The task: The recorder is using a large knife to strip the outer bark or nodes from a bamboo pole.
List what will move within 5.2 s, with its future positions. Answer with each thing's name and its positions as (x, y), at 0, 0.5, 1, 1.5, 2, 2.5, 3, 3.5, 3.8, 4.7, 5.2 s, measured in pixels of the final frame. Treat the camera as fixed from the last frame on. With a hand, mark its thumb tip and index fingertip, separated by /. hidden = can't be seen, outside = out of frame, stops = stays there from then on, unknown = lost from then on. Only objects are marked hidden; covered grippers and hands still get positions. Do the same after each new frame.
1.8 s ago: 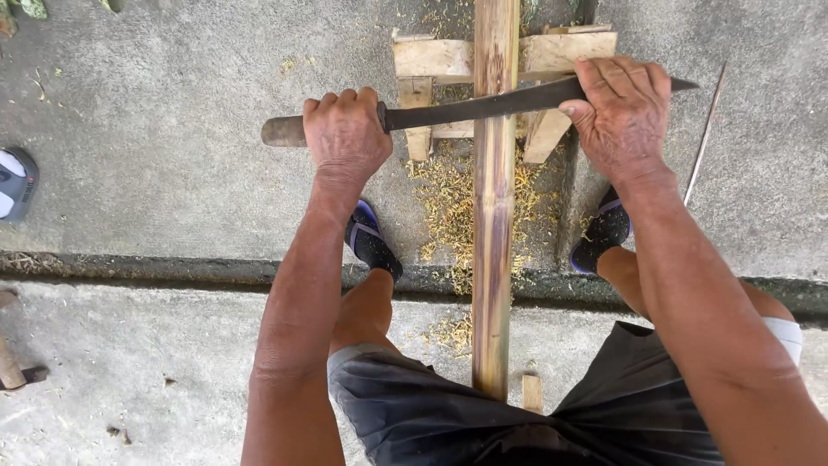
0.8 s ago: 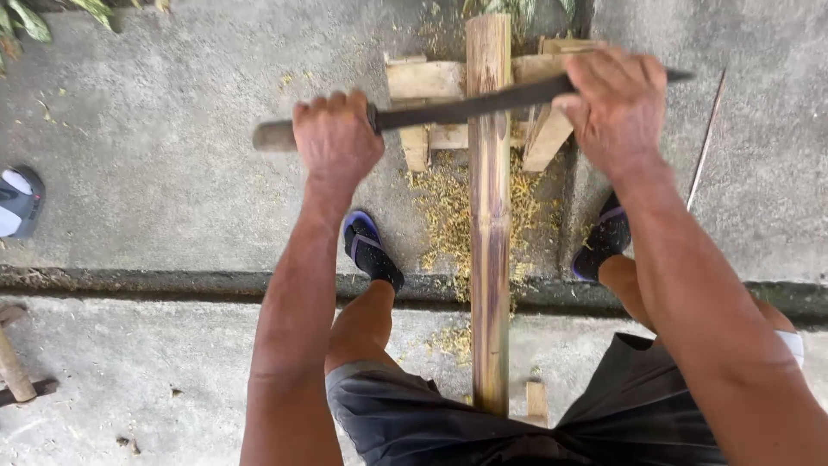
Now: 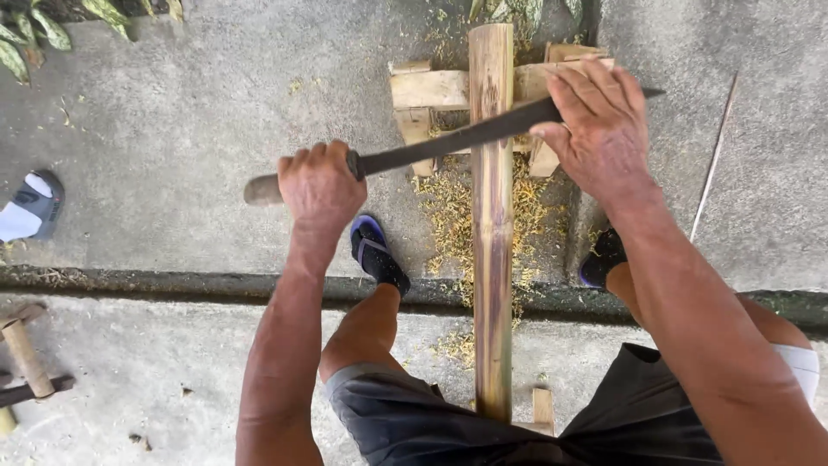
machete with wooden handle: (453, 141) (447, 146) (447, 108) (442, 118) (434, 84) (417, 94) (408, 96) (347, 178) (330, 204) (321, 226) (340, 218)
left hand: (351, 152)/(337, 172) (344, 152)/(335, 172) (343, 134)/(329, 149) (335, 132)/(324, 147) (334, 115)/(321, 124) (314, 119)/(304, 133) (321, 122)/(307, 132) (390, 281)/(378, 279) (404, 292)/(396, 293) (366, 259)/(376, 264) (382, 262)/(389, 264)
right hand: (529, 131)/(552, 91) (529, 130)/(548, 89) (543, 97)/(548, 56) (533, 93)/(550, 64) (538, 64)/(543, 24) (527, 69)/(523, 36) (521, 59)/(522, 36) (474, 192)/(492, 137) (492, 137)/(483, 72) (474, 303)/(459, 270) (471, 98)/(494, 81)

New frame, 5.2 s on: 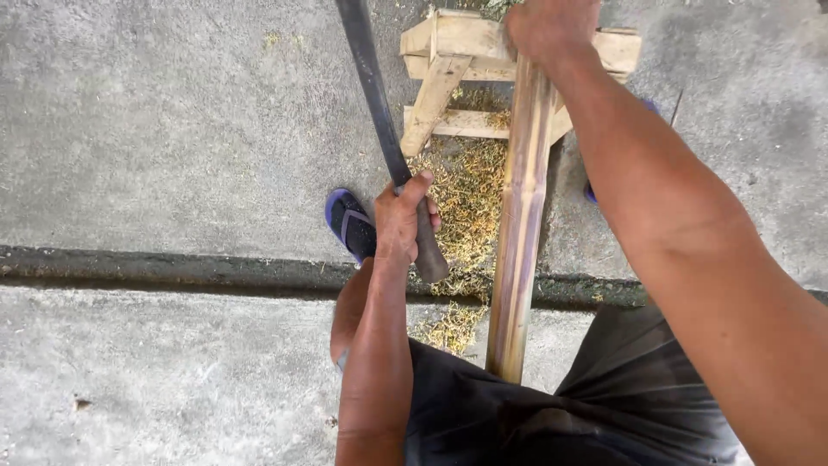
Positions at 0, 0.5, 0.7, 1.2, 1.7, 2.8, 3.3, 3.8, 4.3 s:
machete with wooden handle: (383, 123) (404, 133) (411, 130) (425, 139) (512, 152) (503, 177) (508, 184) (505, 166) (510, 181)
left hand: (428, 170)/(425, 180) (439, 173)/(431, 182) (444, 175)/(434, 183) (455, 183)/(445, 189) (458, 199)/(436, 189) (412, 206)/(400, 204) (408, 195)/(402, 197) (411, 196)/(401, 203) (412, 207)/(402, 201)

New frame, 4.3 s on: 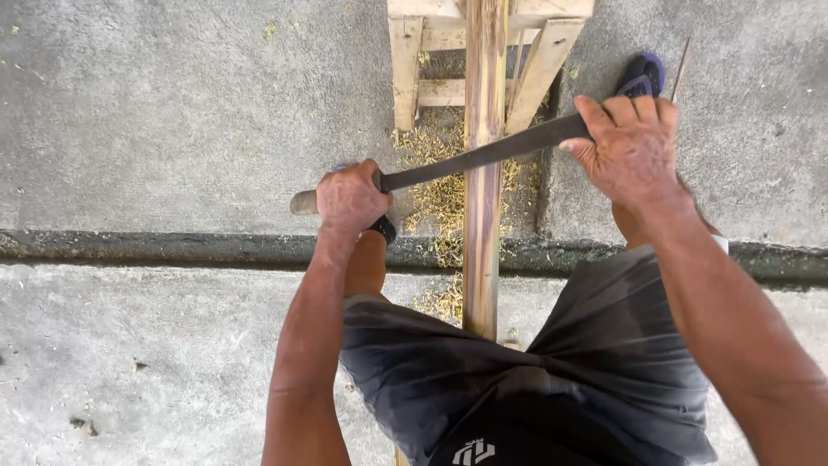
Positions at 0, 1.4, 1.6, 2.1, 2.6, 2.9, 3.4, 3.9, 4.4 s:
machete with wooden handle: (479, 157) (476, 145) (477, 160) (473, 143) (474, 108) (472, 89) (463, 45) (460, 73) (464, 115)
left hand: (383, 187)/(374, 181) (395, 185)/(390, 178) (394, 189)/(388, 177) (375, 164)/(370, 164) (382, 148)/(377, 150) (380, 135)/(375, 131) (373, 113)/(369, 108) (368, 105)/(361, 114) (370, 135)/(361, 141)
right hand: (560, 146)/(585, 102) (566, 147)/(602, 106) (556, 165)/(595, 125) (565, 128)/(595, 92) (566, 101)/(594, 59) (570, 84)/(598, 44) unknown

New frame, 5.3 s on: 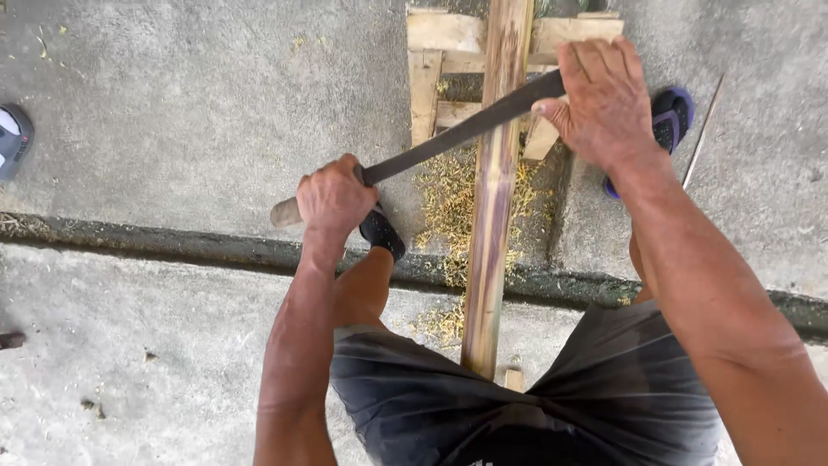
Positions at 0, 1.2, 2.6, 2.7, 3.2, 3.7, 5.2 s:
machete with wooden handle: (459, 133) (446, 96) (444, 26) (446, 47) (432, 77) (436, 83) (447, 65)
left hand: (365, 184)/(356, 186) (353, 150)/(346, 154) (349, 89)/(341, 90) (349, 109)/(342, 109) (334, 114)/(324, 125) (342, 123)/(330, 128) (351, 110)/(342, 111)
right hand: (526, 114)/(562, 62) (526, 70)/outside outside (534, 7)/outside (526, 51)/outside (539, 41)/outside (545, 20)/outside

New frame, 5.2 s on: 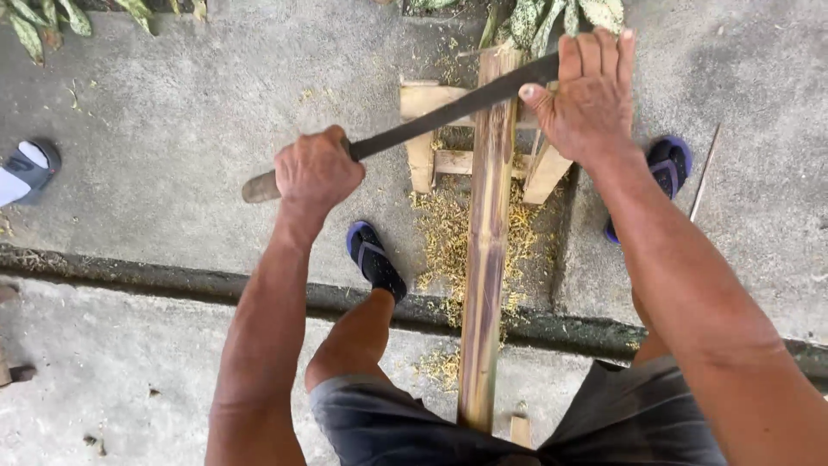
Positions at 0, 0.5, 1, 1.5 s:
machete with wooden handle: (437, 118) (447, 132) (444, 146) (444, 130)
left hand: (349, 156)/(341, 157) (361, 193)/(353, 182) (357, 194)/(351, 197) (358, 183)/(355, 178)
right hand: (525, 80)/(571, 34) (511, 103)/(559, 37) (516, 105)/(562, 50) (511, 103)/(566, 40)

